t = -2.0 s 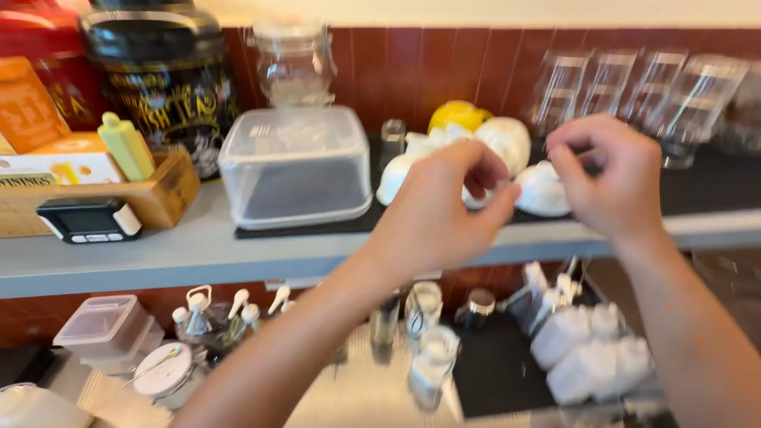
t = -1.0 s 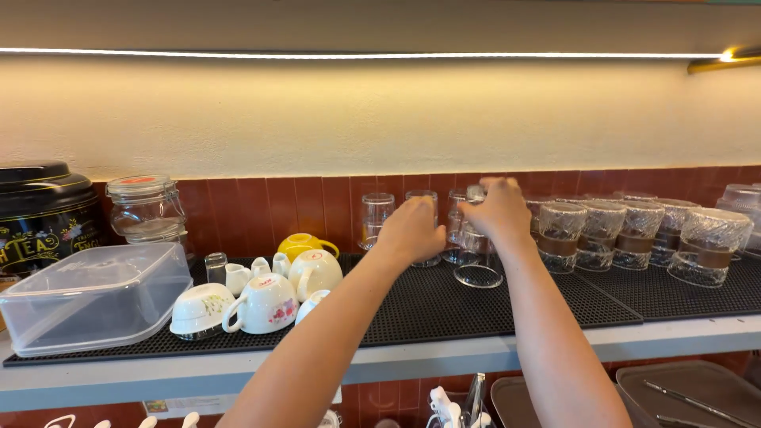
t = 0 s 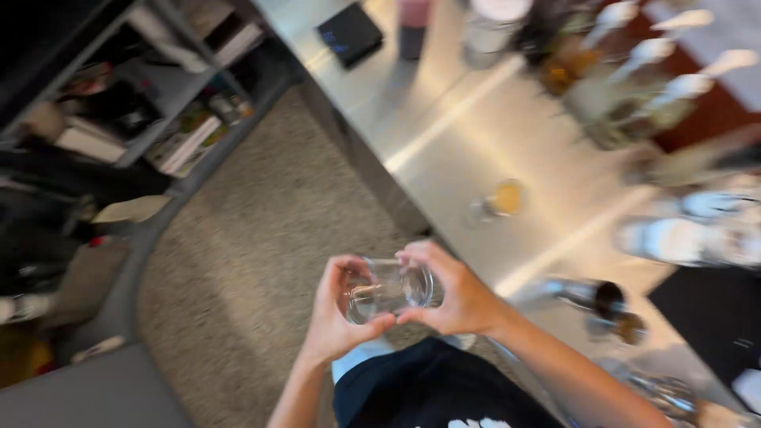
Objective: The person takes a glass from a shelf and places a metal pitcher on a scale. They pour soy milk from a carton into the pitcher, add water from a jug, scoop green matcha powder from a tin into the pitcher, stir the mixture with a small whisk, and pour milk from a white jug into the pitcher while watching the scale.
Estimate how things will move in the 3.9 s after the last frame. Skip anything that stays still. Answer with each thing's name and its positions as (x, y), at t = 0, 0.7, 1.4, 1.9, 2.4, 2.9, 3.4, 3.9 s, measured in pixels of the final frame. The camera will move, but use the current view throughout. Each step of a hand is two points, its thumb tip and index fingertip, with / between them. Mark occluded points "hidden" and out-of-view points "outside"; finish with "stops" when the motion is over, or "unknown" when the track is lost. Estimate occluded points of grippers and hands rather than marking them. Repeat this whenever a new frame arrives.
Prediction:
clear drinking glass: (388, 290) (386, 105) (397, 60) stops
left hand: (394, 324)/(366, 264) (293, 155)/(288, 126) (271, 87)/(283, 84) (377, 63)/(395, 34) (340, 83)/(349, 76) (348, 158)/(344, 157) (344, 152)/(345, 148) (353, 151)/(344, 152)
right hand: (400, 318)/(403, 256) (358, 107)/(391, 89) (360, 106)/(393, 100) (355, 102)/(388, 103) (348, 112)/(359, 106) (306, 192)/(308, 187) (335, 116)/(361, 95) (316, 180)/(315, 177)

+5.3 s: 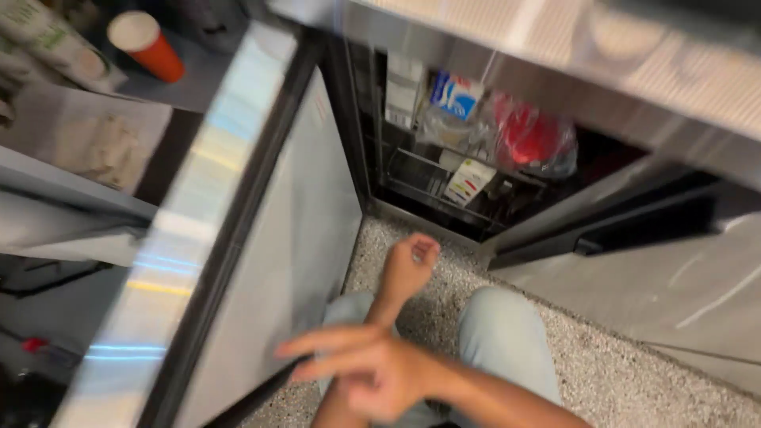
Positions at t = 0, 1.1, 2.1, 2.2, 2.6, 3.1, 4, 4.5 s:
green and white carton: hidden hidden (434, 211) (455, 249) outside hidden hidden hidden
small white screw cap: hidden hidden (435, 219) (457, 259) outside hidden hidden hidden
stainless steel fridge door: (232, 244) (267, 235) (267, 235) (267, 235) (302, 223) (412, 162) hidden hidden
left hand: (435, 248)/(433, 248) (436, 165)/(433, 152) (429, 228)/(427, 188) (449, 275)/(448, 221) outside/(302, 340) outside unknown
right hand: (349, 389)/(299, 378) (491, 257)/(487, 247) (466, 262)/(473, 219) (451, 285)/(471, 210) outside unknown

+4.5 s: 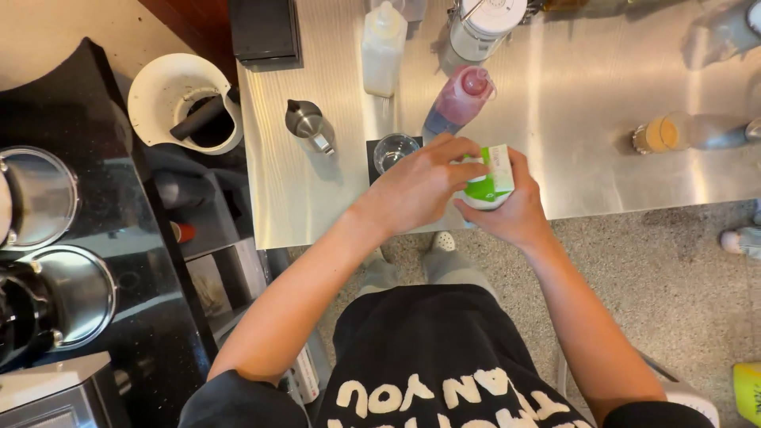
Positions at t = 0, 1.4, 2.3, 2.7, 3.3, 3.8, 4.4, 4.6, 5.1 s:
green and white carton: (487, 178) (478, 158) (493, 160) (496, 159) (502, 160) stops
small white screw cap: (474, 170) (372, 198) (378, 195) stops
left hand: (462, 187)/(483, 169) (366, 180)/(367, 210) stops
right hand: (459, 201)/(495, 147) (454, 187)/(462, 130) stops

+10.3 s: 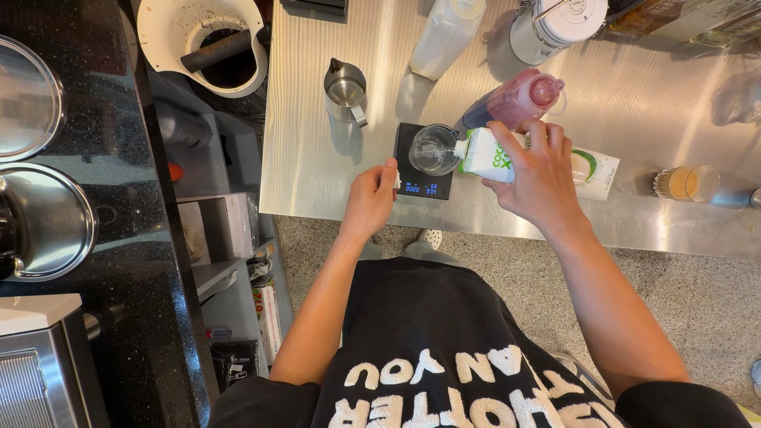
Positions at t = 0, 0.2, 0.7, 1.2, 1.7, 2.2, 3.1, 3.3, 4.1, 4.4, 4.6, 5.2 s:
clear drinking glass: (434, 150) (434, 150) (434, 150) (434, 150) (434, 150) (434, 150) (434, 150) (434, 150) (428, 135) (426, 129) (420, 131) (508, 213)
green and white carton: (535, 163) (534, 162) (504, 144) (520, 163) (564, 167) (557, 157) (566, 160) (556, 152) (550, 108) (561, 123) stops
small white screw cap: (397, 181) (398, 180) (401, 165) (530, 132) (597, 133) (615, 134) hidden hidden (576, 85) (597, 82) stops
left hand: (392, 160)/(391, 193) (393, 159)/(392, 193) (395, 154)/(397, 180) (508, 164)/(502, 142) (563, 150)/(543, 147) (568, 148)/(552, 140) (534, 172)/(568, 149) (552, 157)/(573, 138) (505, 114)/(526, 70) (443, 162)/(421, 89) (437, 151)/(420, 94) (537, 234)/(530, 180)
right hand: (486, 188)/(490, 128) (486, 186)/(490, 128) (481, 181)/(518, 112) (489, 193)/(525, 141) (536, 179)/(577, 143) (536, 177)/(572, 137) (536, 187)/(566, 133) (525, 180)/(553, 128) (521, 133)/(571, 75) (527, 138)/(604, 106) (518, 165)/(588, 148) (522, 262)/(554, 198)

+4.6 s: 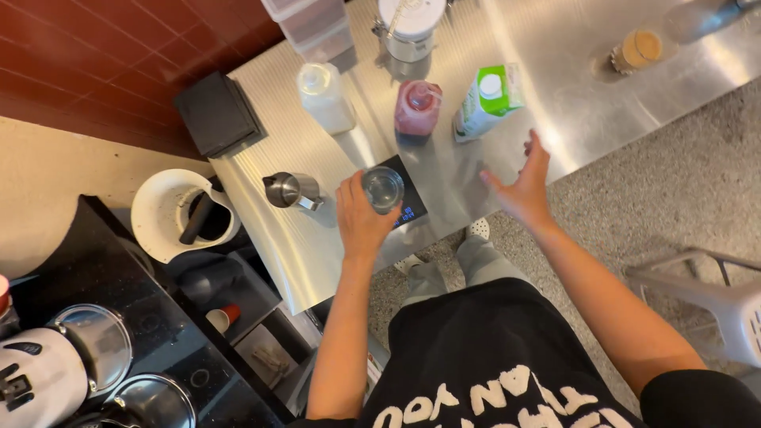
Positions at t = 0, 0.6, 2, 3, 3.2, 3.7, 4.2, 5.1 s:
clear drinking glass: (382, 189) (485, 227) (662, 30) (618, 113) (596, 159) (553, 205) (606, 145) outside
left hand: (400, 203)/(361, 169) (514, 242)/(481, 202) (650, 96)/(643, 115) (558, 180)/(530, 181) (515, 206)/(473, 213) (484, 225)/(438, 232) (551, 197)/(533, 190) outside
right hand: (482, 173)/(538, 131) (513, 271)/(515, 203) (669, 53)/outside (638, 138)/(623, 89) (610, 188)/(589, 142) (562, 236)/(543, 191) (608, 173)/(623, 119) outside

